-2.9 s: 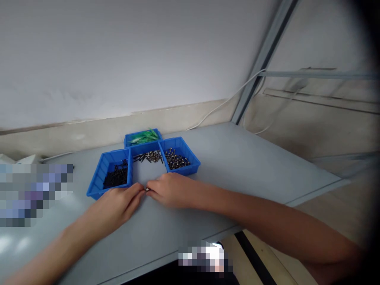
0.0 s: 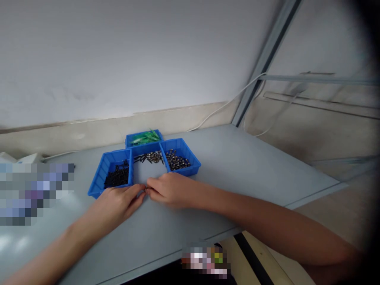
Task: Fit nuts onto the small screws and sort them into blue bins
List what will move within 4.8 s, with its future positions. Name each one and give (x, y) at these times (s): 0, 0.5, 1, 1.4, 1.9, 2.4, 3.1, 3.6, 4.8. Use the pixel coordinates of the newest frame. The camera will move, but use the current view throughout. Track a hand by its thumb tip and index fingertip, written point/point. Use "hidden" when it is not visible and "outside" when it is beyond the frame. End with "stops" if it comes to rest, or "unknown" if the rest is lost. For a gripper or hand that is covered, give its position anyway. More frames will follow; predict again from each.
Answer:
left hand: (144, 195)/(144, 193) (144, 197)/(140, 200) (143, 197)/(141, 200) (143, 197)/(139, 202) (142, 195)/(141, 198) (141, 193)/(143, 188) (143, 196)/(141, 195) (144, 197)/(143, 197) (145, 201)/(142, 201)
right hand: (148, 193)/(153, 192) (146, 194)/(154, 195) (150, 195)/(155, 197) (150, 193)/(152, 192) (149, 193)/(153, 190) (156, 189)/(148, 188) (143, 198)/(152, 192) (150, 192)/(155, 193) (151, 195)/(155, 196)

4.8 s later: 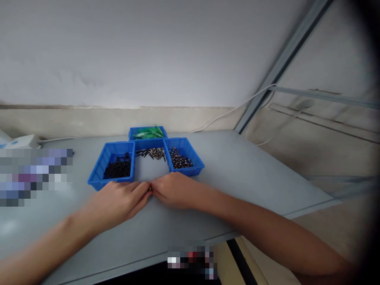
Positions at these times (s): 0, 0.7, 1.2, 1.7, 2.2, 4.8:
left hand: (147, 195)/(142, 196) (146, 193)/(143, 192) (144, 193)/(146, 188) (143, 191)/(141, 193) (142, 191)/(140, 193) (143, 185)/(143, 187)

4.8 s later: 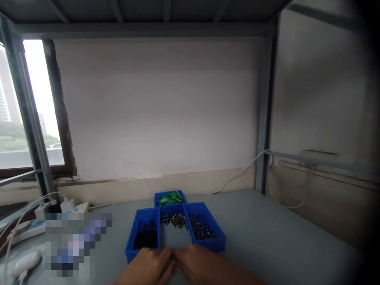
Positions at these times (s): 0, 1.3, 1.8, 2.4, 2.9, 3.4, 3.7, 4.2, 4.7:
left hand: (170, 261)/(169, 265) (171, 263)/(168, 269) (171, 260)/(168, 265) (172, 277)/(168, 283) (173, 278)/(168, 284) outside (170, 284)/outside outside outside

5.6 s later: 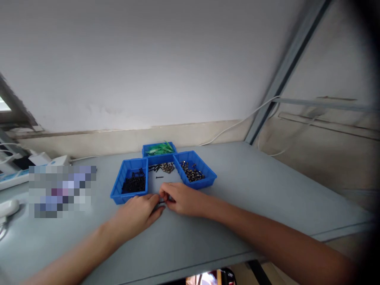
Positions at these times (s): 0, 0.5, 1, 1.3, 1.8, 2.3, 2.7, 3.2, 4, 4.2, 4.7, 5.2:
left hand: (161, 208)/(158, 208) (160, 204)/(157, 209) (160, 205)/(155, 210) (160, 203)/(155, 205) (160, 206)/(157, 205) (161, 207)/(159, 208) (159, 210)/(158, 210) (158, 207)/(154, 210) (151, 204)/(152, 206) (156, 203)/(152, 206) stops
right hand: (167, 203)/(164, 201) (166, 204)/(167, 205) (167, 198)/(168, 203) (166, 199)/(167, 203) (165, 199)/(167, 204) (166, 201)/(168, 205) (167, 210)/(169, 208) (166, 207)/(169, 205) (163, 201)/(168, 202) (165, 202)/(168, 204) (167, 198)/(168, 200) (166, 198)/(167, 198)

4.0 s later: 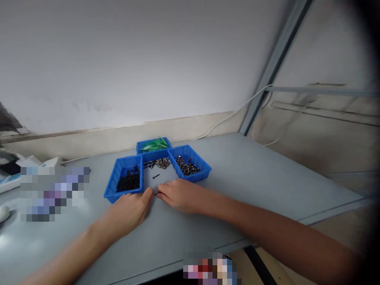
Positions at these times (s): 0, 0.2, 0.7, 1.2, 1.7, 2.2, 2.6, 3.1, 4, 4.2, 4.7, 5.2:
left hand: (146, 201)/(148, 202) (151, 199)/(148, 202) (153, 200)/(150, 201) (150, 200)/(148, 202) (151, 199)/(148, 203) (153, 199)/(151, 199) (152, 199)/(150, 200) (152, 198)/(147, 203) (155, 204)/(156, 203) (155, 205)/(155, 206) (154, 202)/(150, 205) (153, 204)/(148, 206)

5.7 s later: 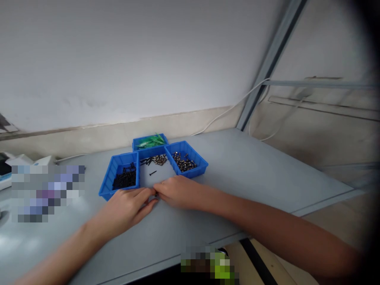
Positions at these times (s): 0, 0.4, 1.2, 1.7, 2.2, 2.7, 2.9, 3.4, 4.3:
left hand: (154, 202)/(154, 199) (147, 199)/(145, 200) (151, 203)/(145, 208) (150, 202)/(146, 205) (152, 198)/(152, 195) (146, 198)/(143, 200) (149, 200)/(147, 202) (148, 199)/(146, 201) (150, 199)/(151, 195)

